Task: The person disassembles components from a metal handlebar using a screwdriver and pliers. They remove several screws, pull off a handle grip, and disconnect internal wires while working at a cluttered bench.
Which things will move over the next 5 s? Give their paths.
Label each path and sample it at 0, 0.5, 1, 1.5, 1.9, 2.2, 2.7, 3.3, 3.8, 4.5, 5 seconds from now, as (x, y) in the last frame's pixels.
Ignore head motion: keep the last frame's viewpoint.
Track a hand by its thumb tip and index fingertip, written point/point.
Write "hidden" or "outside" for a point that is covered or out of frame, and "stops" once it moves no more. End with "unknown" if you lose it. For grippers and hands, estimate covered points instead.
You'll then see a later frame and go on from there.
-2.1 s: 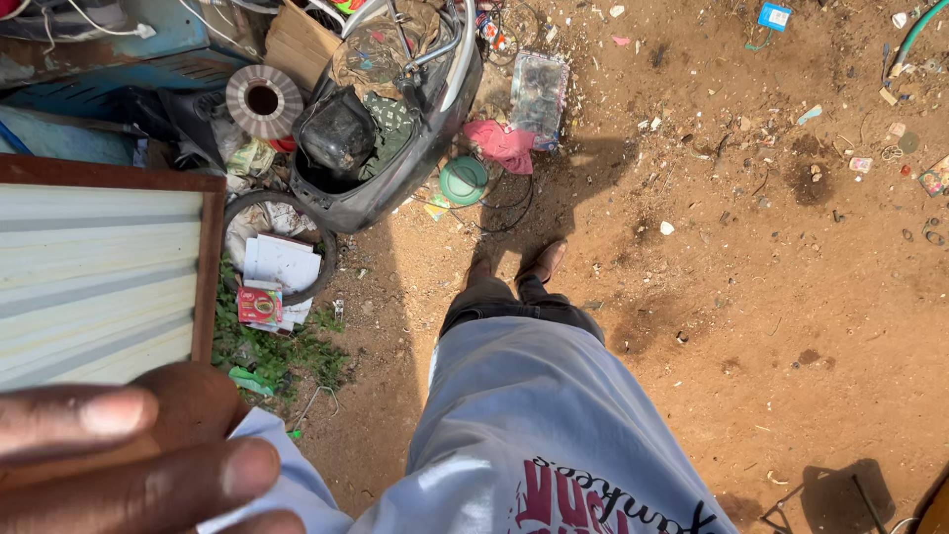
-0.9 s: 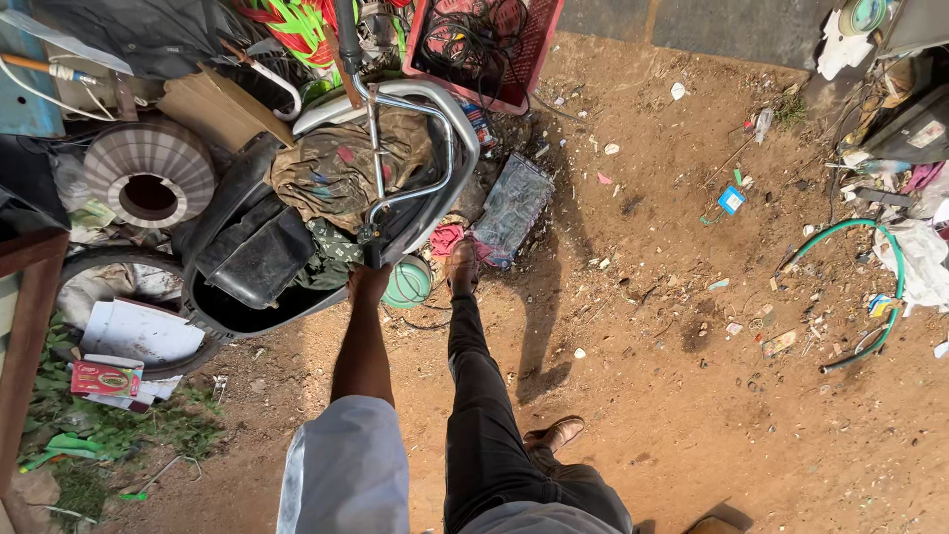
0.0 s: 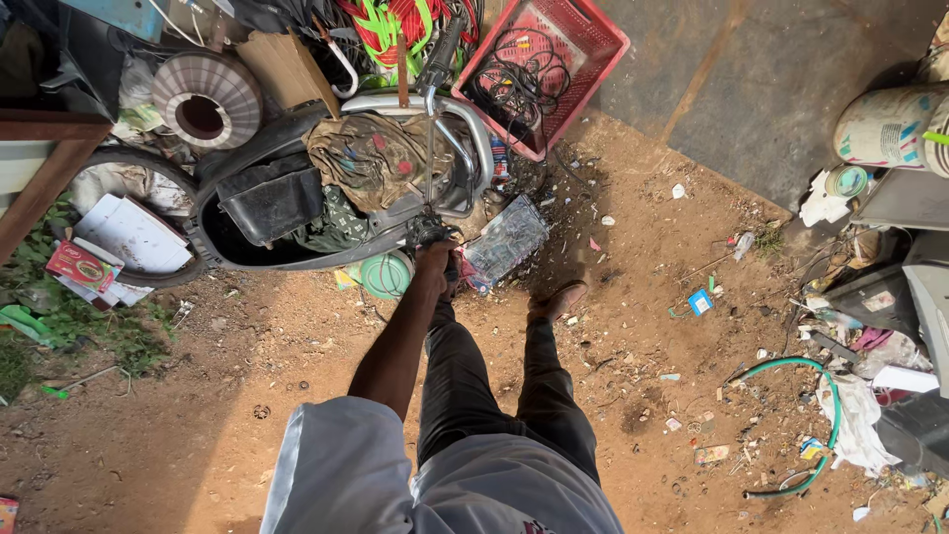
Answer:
chrome handlebar with black grips: (430, 148) (382, 320) (794, 446) outside outside outside outside outside outside outside outside
left hand: (458, 235)/(456, 242) (381, 369)/(362, 353) (565, 413)/(584, 371) (640, 386)/(680, 350) (705, 319)/(718, 271) (637, 305)/(623, 255) (540, 306)/(512, 286) (481, 121)/(445, 121) outside outside outside
right hand: (603, 443)/(610, 432) (648, 406)/(656, 391) (787, 464)/(873, 453) (862, 506)/(875, 491) outside outside (925, 214)/(931, 179) (794, 109)/(818, 78) outside outside outside

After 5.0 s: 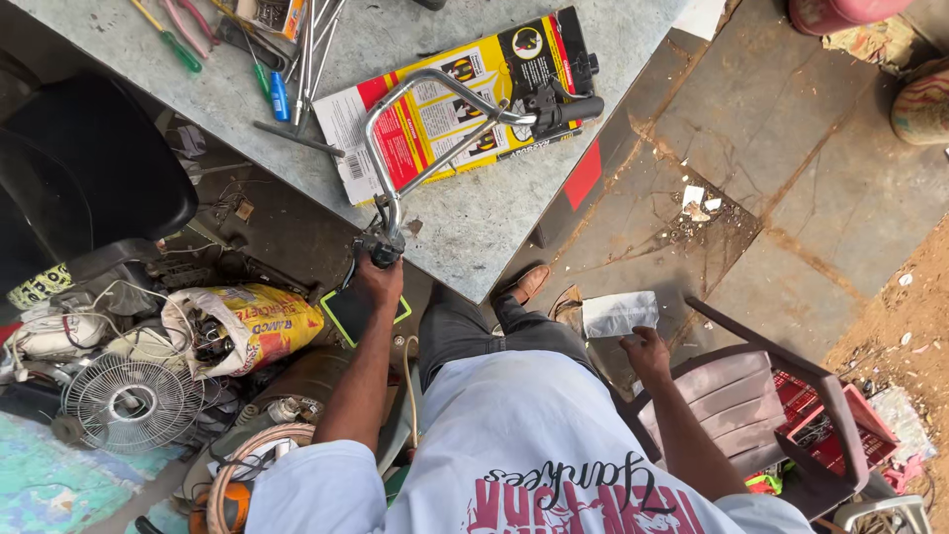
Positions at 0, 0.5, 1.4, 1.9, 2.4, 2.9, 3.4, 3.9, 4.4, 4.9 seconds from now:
chrome handlebar with black grips: (445, 156) (469, 144) (515, 107) (517, 94) (534, 62) (582, 70) (536, 93) (507, 107) (498, 92) (492, 84)
left hand: (401, 250)/(377, 243) (425, 224)/(376, 200) (431, 202)/(403, 177) (430, 204)/(403, 168) (435, 185)/(422, 166) (437, 212)/(438, 215) (425, 211)/(426, 212) (402, 206)/(407, 211) (384, 193)/(382, 179) (375, 199)/(357, 169)
right hand: (611, 328)/(631, 315) (599, 335)/(614, 334) (562, 342)/(574, 345) (559, 332)/(571, 333) (558, 330)/(567, 331) (554, 324)/(563, 325) (553, 331)/(563, 333) (556, 329)/(564, 330) (555, 329)/(565, 328) (561, 315)/(571, 314)

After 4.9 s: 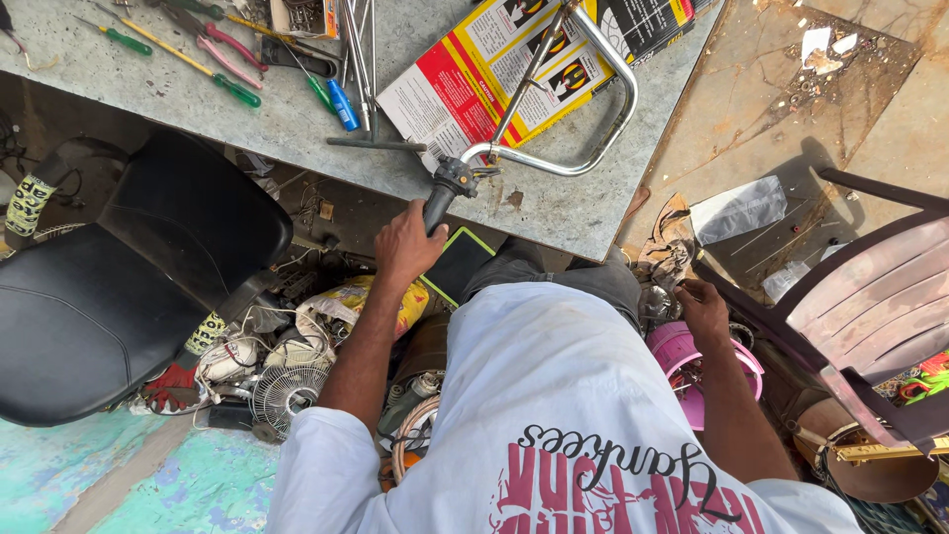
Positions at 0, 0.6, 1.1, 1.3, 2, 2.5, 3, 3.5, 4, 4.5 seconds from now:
chrome handlebar with black grips: (529, 74) (542, 76) (529, 64) (522, 66) (497, 87) (489, 69) (515, 88) (469, 107) (146, 62) outside
left hand: (445, 228)/(420, 204) (460, 237)/(447, 223) (447, 228)/(441, 213) (423, 207)/(419, 193) (401, 212)/(376, 188) (416, 267)/(381, 243) (426, 237)/(411, 211) (371, 222)/(381, 196) (200, 166)/(186, 152) (138, 122)/(131, 110)
right hand: (674, 286)/(686, 280) (668, 282)/(679, 277) (670, 287)/(683, 284) (674, 293)/(686, 288) (683, 310)/(697, 301) (613, 196)/(611, 181) (584, 96)/(597, 98) (442, 218)/(444, 238) (178, 121)/(171, 91) (31, 23)/outside

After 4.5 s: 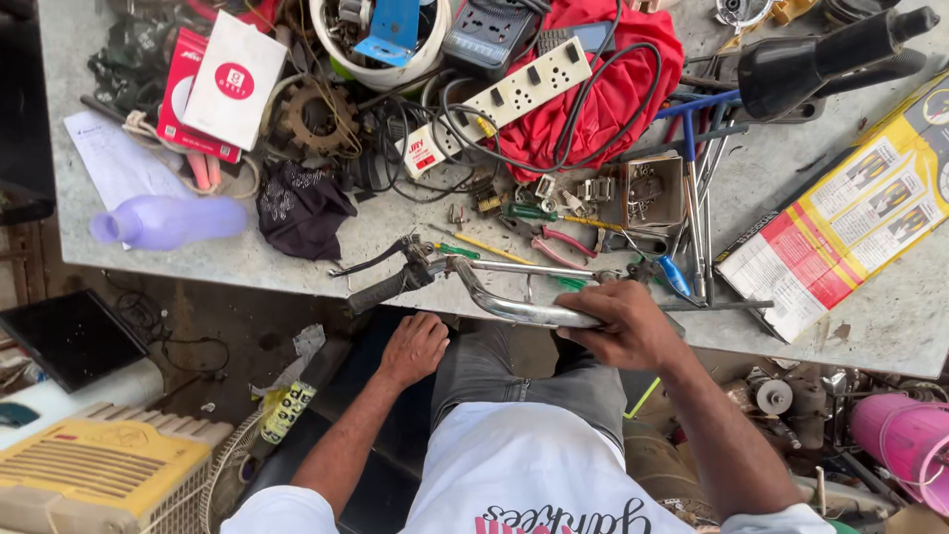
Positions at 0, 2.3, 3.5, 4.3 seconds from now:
chrome handlebar with black grips: (526, 273) (479, 244) (482, 237) (441, 282)
long yellow-shaft screwdriver with green handle: (504, 254) (504, 254) (552, 299) (659, 379)
left hand: (447, 344)/(442, 335) (428, 307)/(420, 291) (446, 207)/(438, 165) (371, 267)/(383, 237)

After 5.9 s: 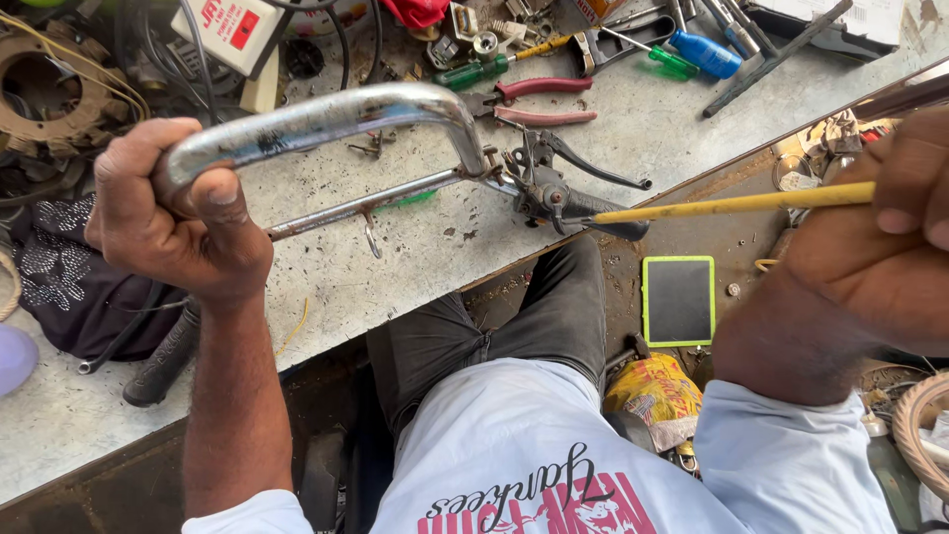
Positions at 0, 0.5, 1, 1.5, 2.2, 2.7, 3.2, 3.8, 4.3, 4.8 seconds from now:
chrome handlebar with black grips: (363, 202) (359, 205) (357, 206) (362, 204) (438, 202) (439, 211) (434, 171) (471, 174) (426, 212) (415, 225)
long yellow-shaft screwdriver with green handle: (771, 202) (637, 200) (620, 183) (624, 171) (821, 243) (914, 285) (688, 213) hidden hidden outside
left hand: (220, 189)/(191, 133) (228, 189)/(187, 128) (234, 190)/(183, 124) (213, 182)/(178, 118) (529, 160)/(425, 112) (510, 174)/(423, 112) (506, 154)/(415, 105) (521, 155)/(429, 108) (519, 175)/(420, 126) (522, 183)/(428, 114)
right hand: outside (932, 208)/(843, 177) (933, 196)/(840, 166) (892, 147)/(824, 110) outside/(920, 8) outside/(912, 202) (772, 318)/(804, 319) outside/(875, 306) outside/(916, 323) outside

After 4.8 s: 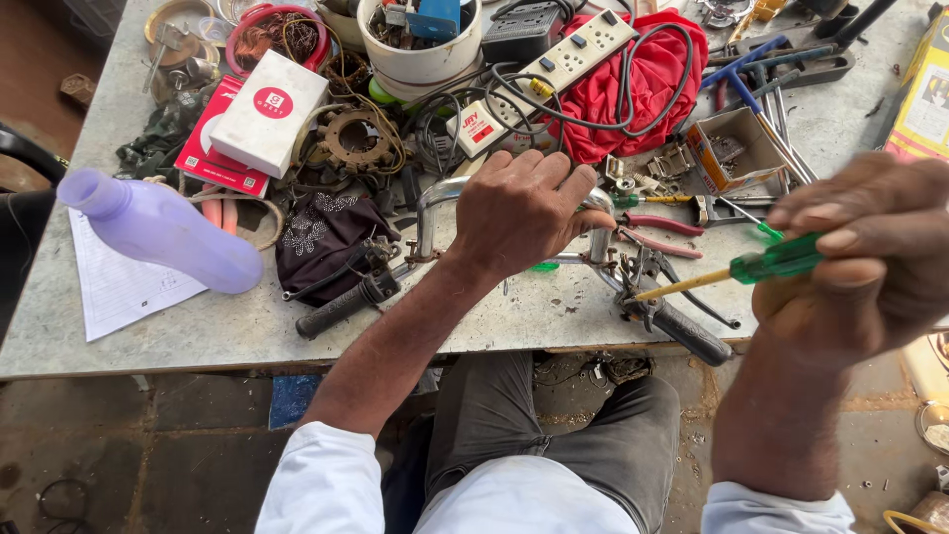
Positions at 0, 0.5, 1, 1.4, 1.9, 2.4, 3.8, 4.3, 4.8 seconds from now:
chrome handlebar with black grips: (541, 258) (495, 247) (484, 249) (478, 250) (505, 247) (517, 247) (506, 248) (506, 246) hidden
long yellow-shaft screwdriver with green handle: (719, 276) (718, 264) (724, 247) (729, 247) (714, 253) (720, 251) (715, 255) (720, 247) (722, 250)
left hand: (620, 223)/(581, 180) (625, 241)/(618, 210) (646, 277)/(623, 198) (620, 255)/(608, 198) (657, 283)/(624, 208) (674, 265)/(626, 211) (608, 193)/(618, 193) (604, 191)/(623, 186) unknown
right hand: (849, 269)/(835, 238) (793, 265)/(794, 212) (815, 205)/(782, 175) (840, 210)/(830, 160) (823, 210)/(772, 191) (695, 270)/(709, 235) (718, 269)/(697, 250) (729, 261)/(695, 241) (730, 271)/(693, 242)

